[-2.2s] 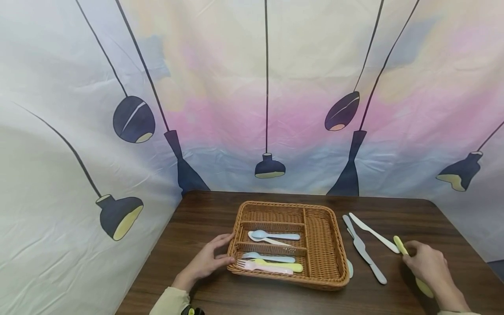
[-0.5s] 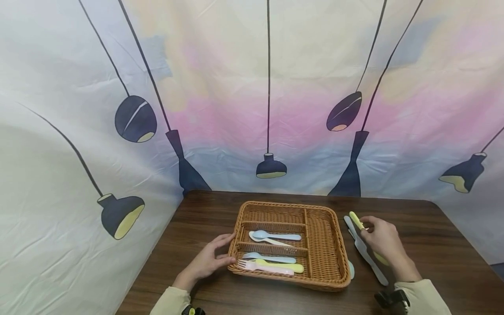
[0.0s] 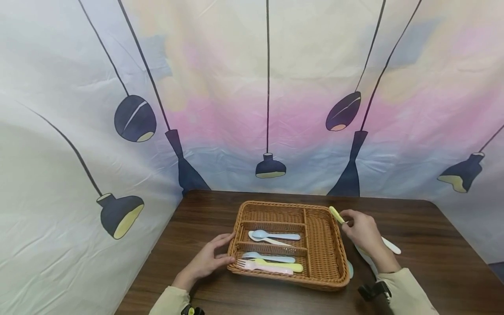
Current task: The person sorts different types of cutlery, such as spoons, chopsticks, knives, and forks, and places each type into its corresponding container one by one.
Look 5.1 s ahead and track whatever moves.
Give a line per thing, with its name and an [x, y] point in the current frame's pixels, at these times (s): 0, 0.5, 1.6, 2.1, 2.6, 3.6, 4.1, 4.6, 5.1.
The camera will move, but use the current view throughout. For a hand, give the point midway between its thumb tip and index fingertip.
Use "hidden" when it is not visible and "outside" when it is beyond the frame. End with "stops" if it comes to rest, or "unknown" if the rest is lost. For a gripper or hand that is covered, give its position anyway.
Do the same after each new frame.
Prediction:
yellow plastic spoon: [346, 227] [329, 222] [304, 220] [292, 221] [283, 220] [278, 242] stops
right hand: [336, 220] [320, 215] [294, 216] [281, 218] [272, 218] [263, 219] [268, 219] [278, 217] [289, 217]

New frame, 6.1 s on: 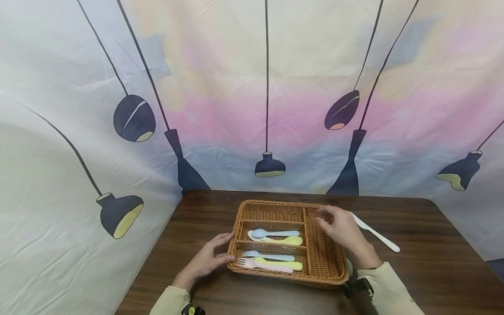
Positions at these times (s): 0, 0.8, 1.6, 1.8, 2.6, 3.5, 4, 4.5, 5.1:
pale green plastic spoon: [349, 264] [349, 264] [349, 264] [349, 264] [349, 264] [349, 264] [349, 261] [348, 258] [349, 253]
right hand: [311, 217] [329, 222] [341, 230] [342, 233] [340, 242] [335, 245] [341, 248] [337, 247] [342, 248]

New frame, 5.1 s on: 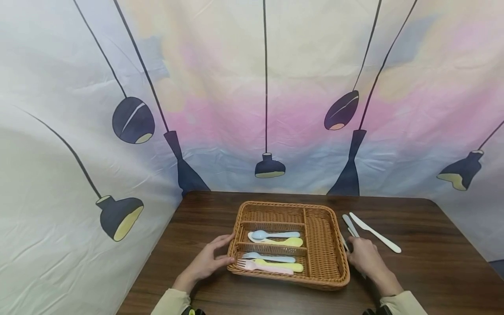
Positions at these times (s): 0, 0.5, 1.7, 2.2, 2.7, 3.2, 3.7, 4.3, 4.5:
pale green plastic spoon: [350, 254] [354, 251] [356, 231] [337, 220] [319, 216] [305, 215] [293, 216] [281, 218] [280, 219]
right hand: [343, 249] [347, 246] [350, 226] [329, 217] [310, 214] [297, 214] [284, 215] [274, 218] [272, 220]

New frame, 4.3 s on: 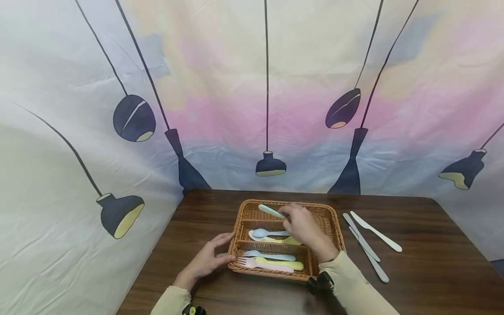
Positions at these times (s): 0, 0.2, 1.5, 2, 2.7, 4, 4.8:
pale green plastic spoon: [282, 216] [280, 218] [269, 237] stops
right hand: [275, 217] [273, 219] [273, 220] [291, 216] [315, 214] [350, 221] [366, 228]

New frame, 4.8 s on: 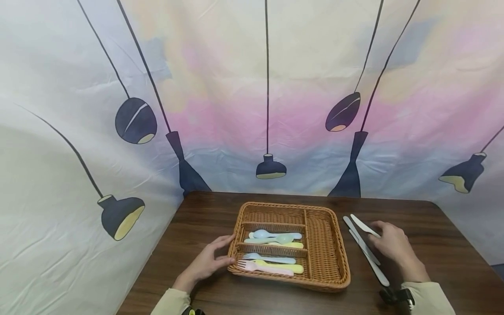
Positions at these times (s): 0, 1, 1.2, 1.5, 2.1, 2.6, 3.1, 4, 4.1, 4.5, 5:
white plastic knife: [374, 233] [375, 236] [375, 237] [378, 239] [377, 240] [373, 232] [360, 223] [320, 212] [317, 213] [306, 210] [293, 209]
right hand: [366, 231] [375, 240] [375, 242] [376, 243] [376, 243] [372, 235] [356, 224] [317, 213] [314, 213] [301, 212] [288, 211]

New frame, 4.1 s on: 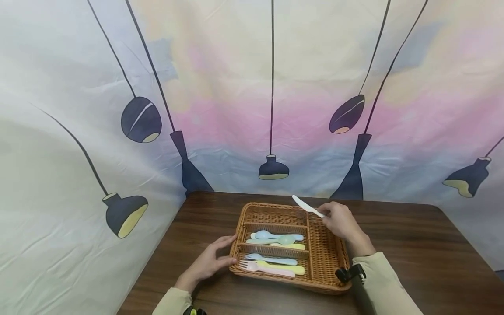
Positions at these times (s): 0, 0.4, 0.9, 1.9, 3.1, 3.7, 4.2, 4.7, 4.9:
white plastic knife: [320, 214] [308, 212] [295, 210] [280, 214] [278, 223] stops
right hand: [316, 215] [303, 213] [290, 212] [276, 216] [280, 213] [296, 212] [309, 212] [322, 213] [327, 215]

